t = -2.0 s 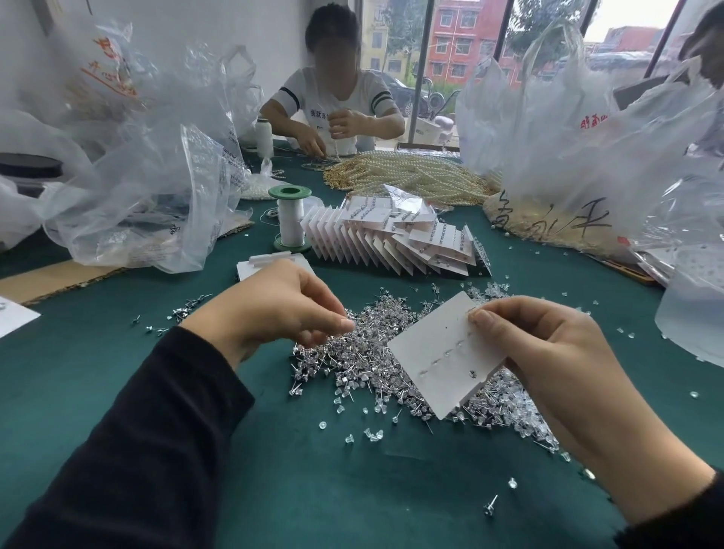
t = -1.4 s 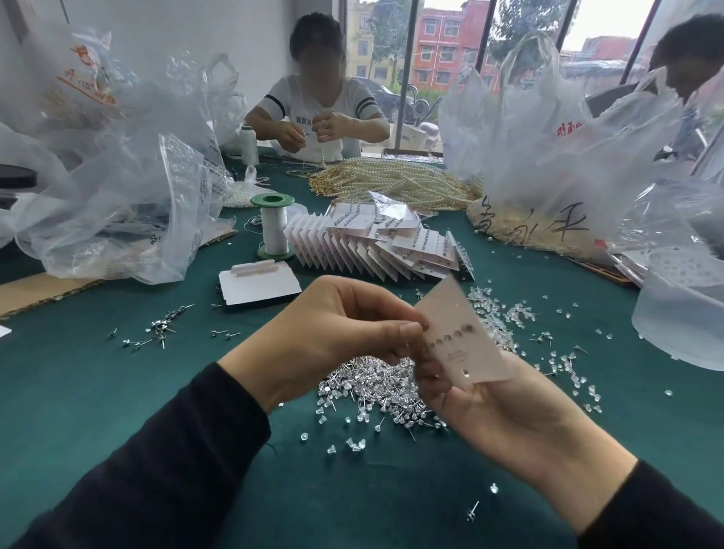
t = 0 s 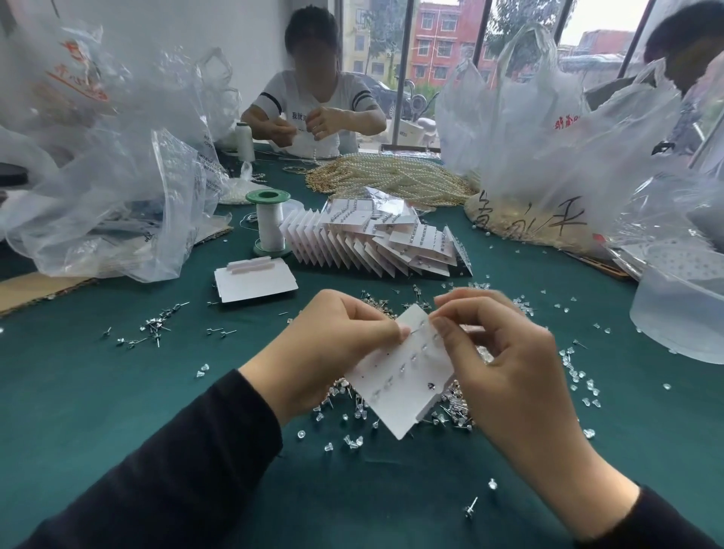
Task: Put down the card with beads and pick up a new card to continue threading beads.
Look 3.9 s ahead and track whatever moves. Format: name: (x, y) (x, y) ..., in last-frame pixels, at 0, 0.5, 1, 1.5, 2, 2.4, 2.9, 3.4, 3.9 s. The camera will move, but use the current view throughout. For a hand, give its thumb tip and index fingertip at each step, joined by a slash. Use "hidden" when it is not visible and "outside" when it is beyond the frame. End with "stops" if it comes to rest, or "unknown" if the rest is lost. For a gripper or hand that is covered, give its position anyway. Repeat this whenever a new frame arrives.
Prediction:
white earring display card: (405, 372) (404, 374) (403, 373) (401, 376) (374, 340) (364, 331) (398, 350) (429, 335) (442, 334)
left hand: (407, 333)/(406, 355) (406, 328)/(403, 351) (414, 323)/(396, 350) (416, 322)/(405, 353) (377, 296)/(379, 318) (365, 288)/(369, 305) (401, 306)/(388, 336) (308, 317)/(310, 317) (317, 354)/(312, 355)
right hand: (430, 320)/(425, 319) (424, 327)/(415, 329) (417, 329)/(405, 327) (417, 333)/(415, 338) (555, 324)/(540, 323) (534, 351)/(524, 358) (437, 339)/(427, 333) (445, 330)/(435, 326) (458, 328)/(449, 322)

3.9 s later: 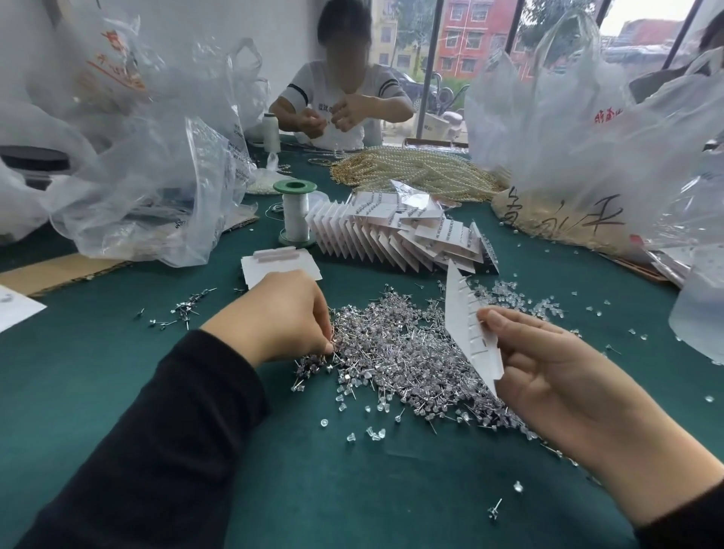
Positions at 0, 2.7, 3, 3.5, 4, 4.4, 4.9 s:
white earring display card: (472, 331) (497, 340) (459, 334) (449, 338) (454, 342) (451, 345) (448, 349)
left hand: (340, 345)/(335, 345) (479, 325)/(477, 310) (454, 291)/(463, 324) (428, 305)/(418, 342) (438, 307)/(411, 347) (431, 306)/(407, 345) (431, 308)/(402, 350)
right hand: (488, 325)/(479, 319) (463, 349)/(435, 324) (483, 316)/(474, 315) (477, 312)/(480, 309) (457, 327)/(453, 326) (446, 335)/(444, 332) (445, 339)/(441, 339)

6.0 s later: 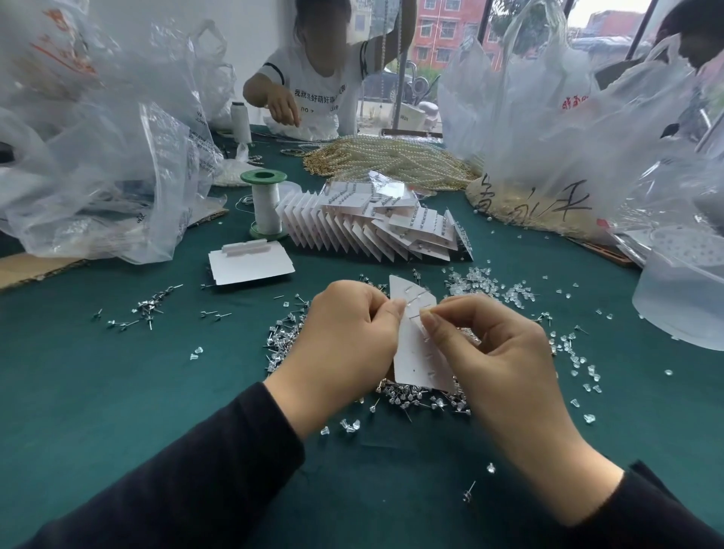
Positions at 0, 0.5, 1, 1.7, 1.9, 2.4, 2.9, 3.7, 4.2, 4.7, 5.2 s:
white earring display card: (421, 334) (420, 334) (422, 332) (424, 334) (450, 320) (458, 319) (460, 327) (451, 335) (430, 319) (429, 312) (431, 328)
left hand: (403, 291)/(380, 338) (402, 290)/(377, 337) (406, 293)/(387, 336) (406, 270)/(394, 322) (309, 300)/(314, 303) (312, 318)/(313, 317) (365, 287)/(369, 287) (444, 313)/(443, 317) (415, 317)/(421, 324) (409, 317)/(417, 335) (413, 327)/(419, 348)
right hand: (417, 318)/(418, 323) (417, 318)/(418, 325) (414, 320)/(412, 322) (425, 317)/(423, 320) (452, 300)/(454, 307) (455, 298)/(458, 302) (469, 328)/(420, 293) (419, 323)/(425, 308) (420, 324)/(425, 314) (477, 292)/(474, 277) (550, 371)/(562, 378)

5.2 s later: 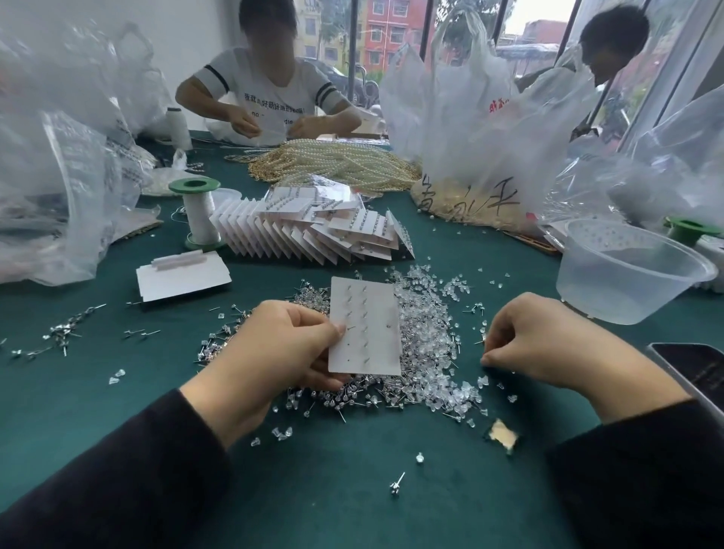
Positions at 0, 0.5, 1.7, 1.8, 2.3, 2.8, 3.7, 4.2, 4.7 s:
white earring display card: (364, 327) (373, 333) (357, 323) (356, 324) (361, 321) (356, 315) (388, 313) (372, 316) (358, 339)
left hand: (346, 328)/(353, 348) (354, 330)/(357, 359) (352, 315)/(358, 343) (351, 314)/(355, 347) (350, 312)/(343, 344) (346, 310)/(323, 352) (212, 311)/(221, 319) (299, 297)/(301, 296) (363, 302)/(360, 300)
right hand: (479, 358)/(488, 363) (395, 312)/(392, 309) (355, 318)/(353, 321) (353, 322)/(353, 326) (357, 323)/(355, 328) (351, 326)/(350, 330) (387, 300)/(379, 290) (373, 308)/(339, 295) (349, 326)/(320, 315)

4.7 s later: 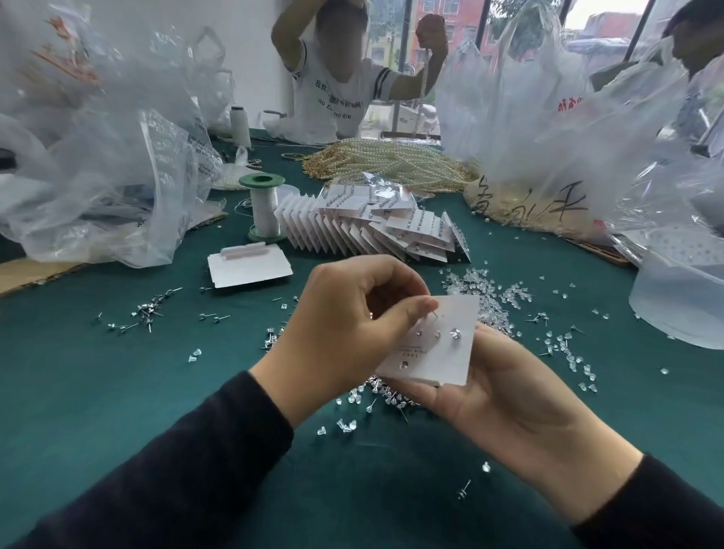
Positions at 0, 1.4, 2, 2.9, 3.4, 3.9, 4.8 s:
white earring display card: (432, 340) (439, 325) (425, 317) (428, 326) (435, 335) stops
left hand: (437, 303)/(434, 301) (430, 310)/(434, 338) (396, 306)/(404, 329) (402, 312)/(413, 334) (413, 317)/(417, 346) (414, 322)/(422, 350) (416, 320)/(424, 351)
right hand: (427, 327)/(394, 313) (424, 317)/(427, 318) (547, 330)/(542, 334) (518, 310)/(522, 309) (430, 321)/(430, 314) (417, 327)/(420, 324) (426, 327)/(425, 333)

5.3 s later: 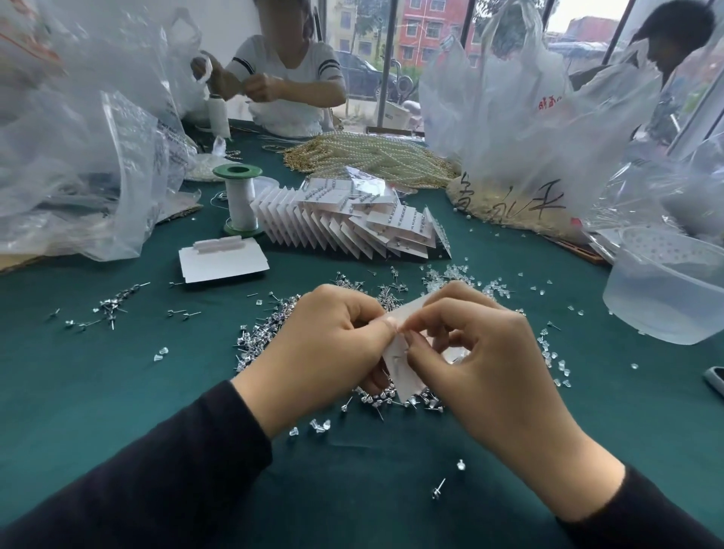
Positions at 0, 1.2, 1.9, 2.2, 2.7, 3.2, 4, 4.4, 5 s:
white earring display card: (416, 343) (423, 330) (397, 364) (376, 349) (387, 344) (389, 361) (386, 357) (388, 361) (392, 369)
left hand: (390, 316)/(392, 355) (361, 293)/(359, 285) (396, 297)/(405, 291) (422, 286)/(402, 314) (407, 304)/(423, 295) (383, 305)/(387, 329) (377, 298)/(381, 332) (380, 303)/(382, 335) (381, 306)/(382, 340)
right hand: (403, 336)/(400, 343) (433, 318)/(406, 304) (403, 355)/(374, 323) (393, 321)/(391, 329) (410, 306)/(405, 307) (492, 268)/(486, 265) (538, 314)/(531, 321) (520, 304)/(519, 307) (467, 287)/(468, 283)

